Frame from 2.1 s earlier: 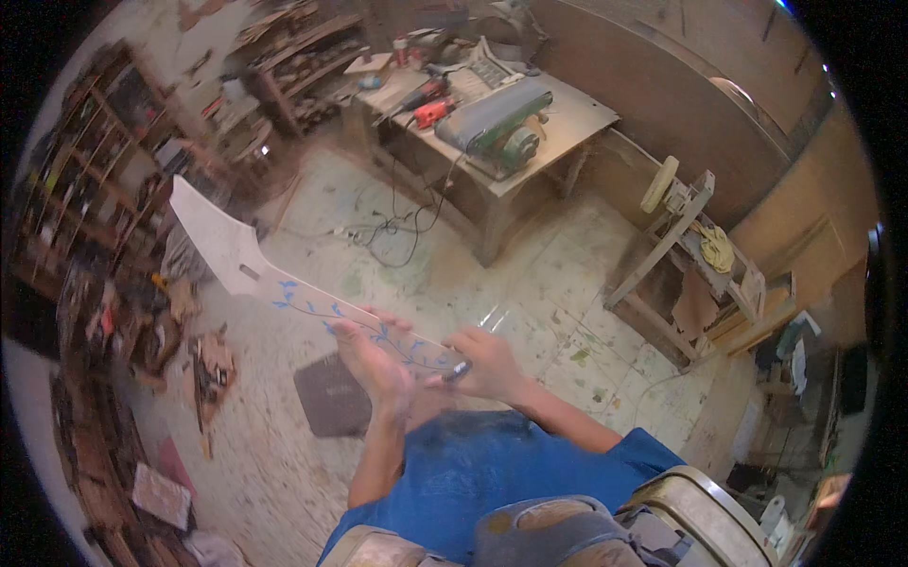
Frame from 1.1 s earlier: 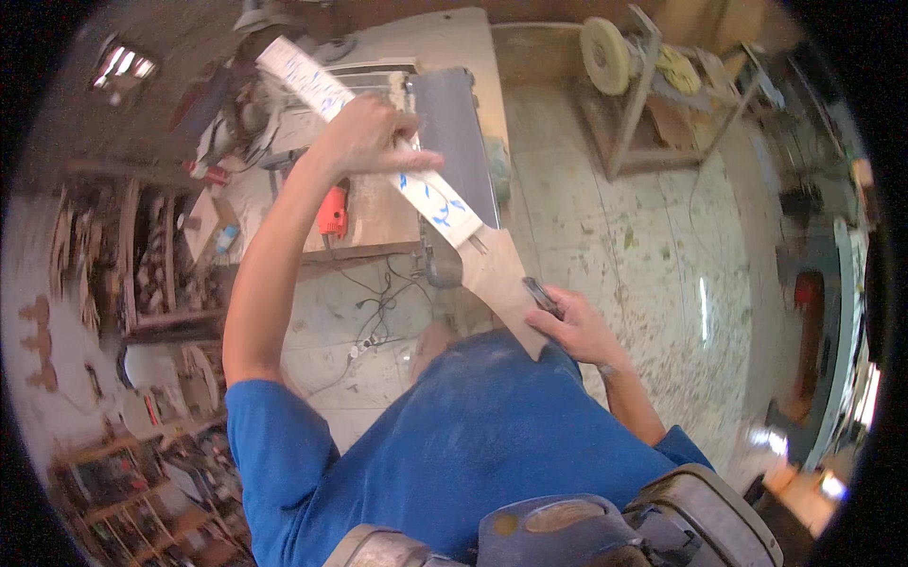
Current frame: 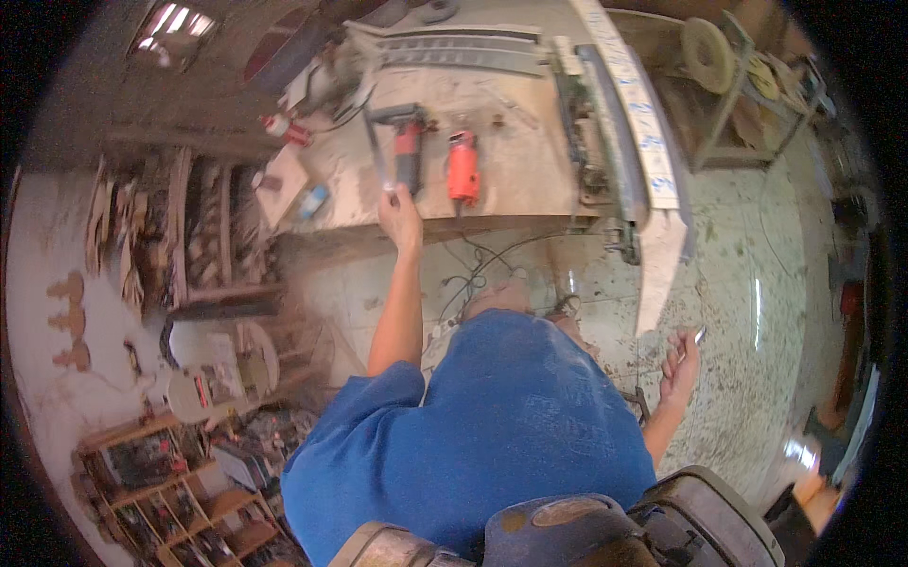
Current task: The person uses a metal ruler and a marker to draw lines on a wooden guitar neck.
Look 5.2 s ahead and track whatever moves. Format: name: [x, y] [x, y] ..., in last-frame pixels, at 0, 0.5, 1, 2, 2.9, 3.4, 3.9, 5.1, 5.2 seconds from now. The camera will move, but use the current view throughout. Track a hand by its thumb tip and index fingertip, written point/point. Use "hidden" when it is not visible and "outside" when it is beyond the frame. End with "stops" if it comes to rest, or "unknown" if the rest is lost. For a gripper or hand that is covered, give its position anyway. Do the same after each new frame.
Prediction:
long metal ruler: [377, 153] [393, 171] [387, 210] [714, 271] [593, 344] [661, 338] [728, 299] [752, 283] [752, 283]
black and silver marker pen: [697, 339] [632, 363] [609, 368] [685, 392] [598, 419] [702, 405] [770, 315] [812, 247] [809, 238]
left hand: [398, 187]/[398, 196] [412, 219]/[424, 238] [415, 273]/[429, 283] [627, 313]/[627, 309] [645, 226]/[659, 212] [636, 297]/[628, 316] [677, 264]/[685, 260] [675, 238]/[667, 215] [674, 239]/[666, 215]
right hand: [694, 331]/[681, 333] [618, 361]/[616, 377] [600, 365]/[596, 384] [676, 375]/[664, 376] [587, 408]/[575, 419] [692, 401]/[689, 414] [759, 319]/[767, 334] [812, 235]/[792, 238] [812, 226]/[789, 237]

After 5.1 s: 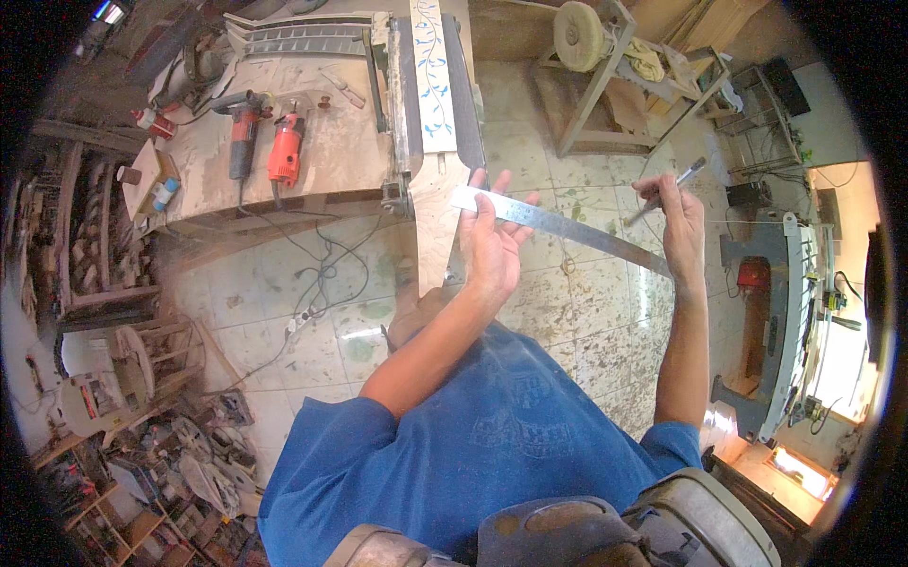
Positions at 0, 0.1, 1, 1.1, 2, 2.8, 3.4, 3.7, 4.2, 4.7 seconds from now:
black and silver marker pen: [667, 191] [659, 178] [615, 157] [607, 151] [500, 140] [458, 154] [587, 205] [581, 224] [580, 221] [556, 152]
right hand: [663, 175]/[640, 185] [660, 162]/[631, 182] [620, 134]/[584, 161] [609, 128]/[575, 156] [475, 147]/[480, 157] [438, 172]/[458, 172] [560, 199]/[562, 202] [547, 216]/[557, 221] [548, 216]/[557, 215] [530, 160]/[525, 150]

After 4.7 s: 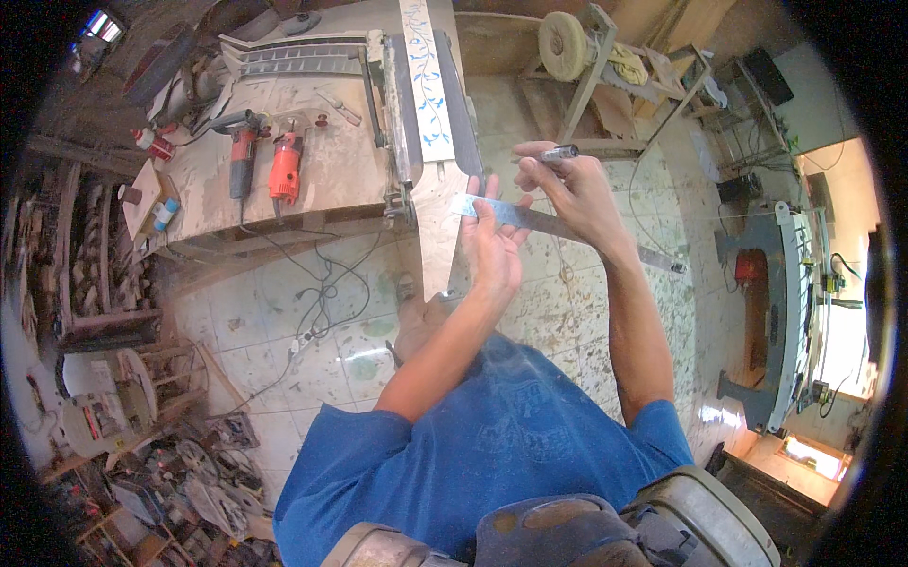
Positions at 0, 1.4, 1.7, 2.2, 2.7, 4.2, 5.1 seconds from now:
long metal ruler: [576, 231] [584, 236] [580, 253] [563, 277] stops
black and silver marker pen: [550, 155] [463, 156] [572, 195] [560, 262] [559, 260] [484, 191] [452, 205]
left hand: [475, 198]/[472, 179] [482, 198]/[479, 184] [479, 214]/[478, 195] [468, 246]/[469, 223] [466, 248]/[469, 224] stops
right hand: [526, 164]/[521, 155] [447, 177]/[459, 175] [542, 187]/[547, 191] [532, 262]/[540, 270] [531, 261]/[541, 266] [459, 207]/[458, 205] [436, 229]/[454, 228]

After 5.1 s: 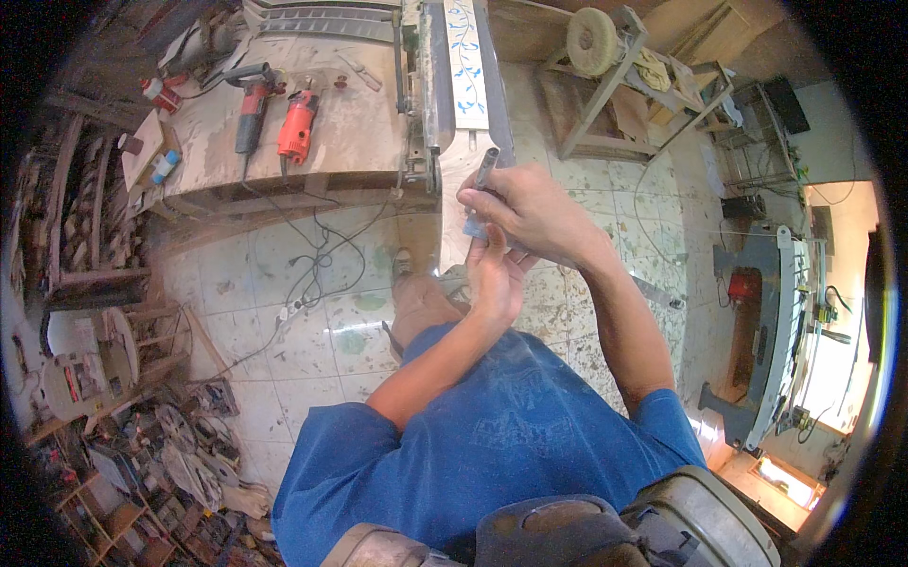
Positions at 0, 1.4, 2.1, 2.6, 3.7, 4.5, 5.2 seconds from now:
long metal ruler: [580, 261] [456, 250] [437, 265] stops
black and silver marker pen: [482, 176] [485, 372] [434, 361] [430, 363] stops
left hand: [492, 223]/[495, 202] [453, 121]/[457, 102] [450, 169]/[476, 143] [454, 171]/[481, 143] [451, 169]/[483, 142] [449, 168]/[480, 140] [448, 178]/[482, 143]
right hand: [464, 197]/[479, 200] [463, 345]/[458, 344] [423, 335]/[415, 337] stops

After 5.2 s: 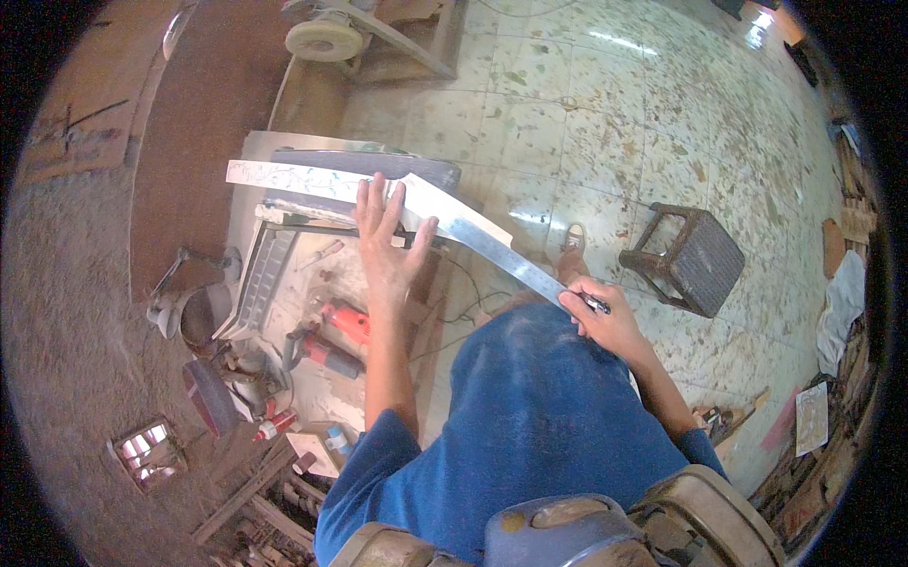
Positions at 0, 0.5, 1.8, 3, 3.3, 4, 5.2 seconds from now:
black and silver marker pen: [590, 301] [591, 300] [606, 286] [449, 188] [464, 198] [576, 295] [581, 300]
right hand: [563, 297]/[567, 304] [563, 297]/[568, 304] [580, 272]/[578, 263] [428, 193]/[430, 179] [444, 200]/[447, 191] [547, 294]/[551, 280] [554, 291]/[555, 286]

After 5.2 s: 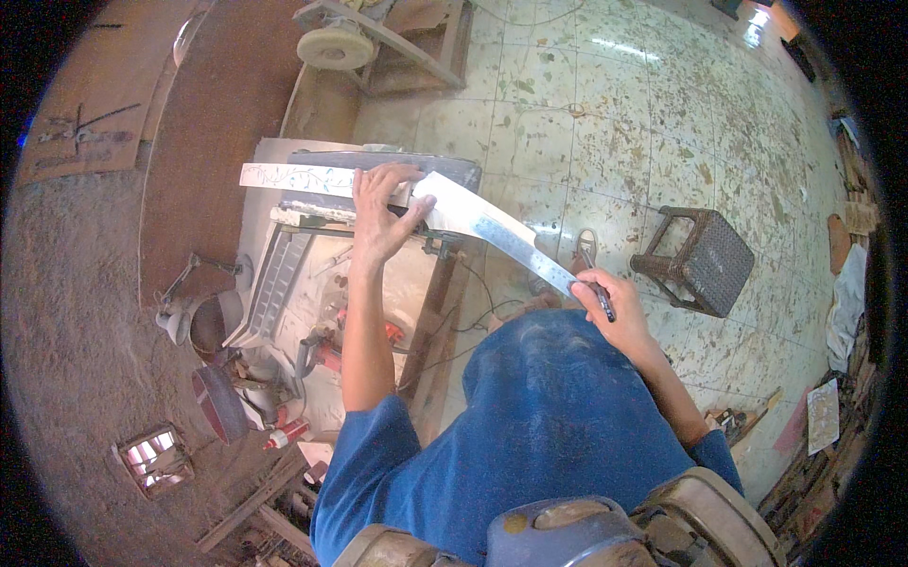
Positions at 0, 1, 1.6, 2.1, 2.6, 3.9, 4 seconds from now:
long metal ruler: [522, 251] [503, 243] [494, 239] stops
black and silver marker pen: [602, 298] [504, 182] [507, 187] [505, 188] [508, 186] [524, 183] [531, 186]
right hand: [575, 290]/[575, 285] [459, 180]/[465, 186] [460, 185]/[468, 190] [459, 186]/[466, 190] [459, 184]/[468, 191] [475, 176]/[475, 182] [483, 178]/[486, 181]

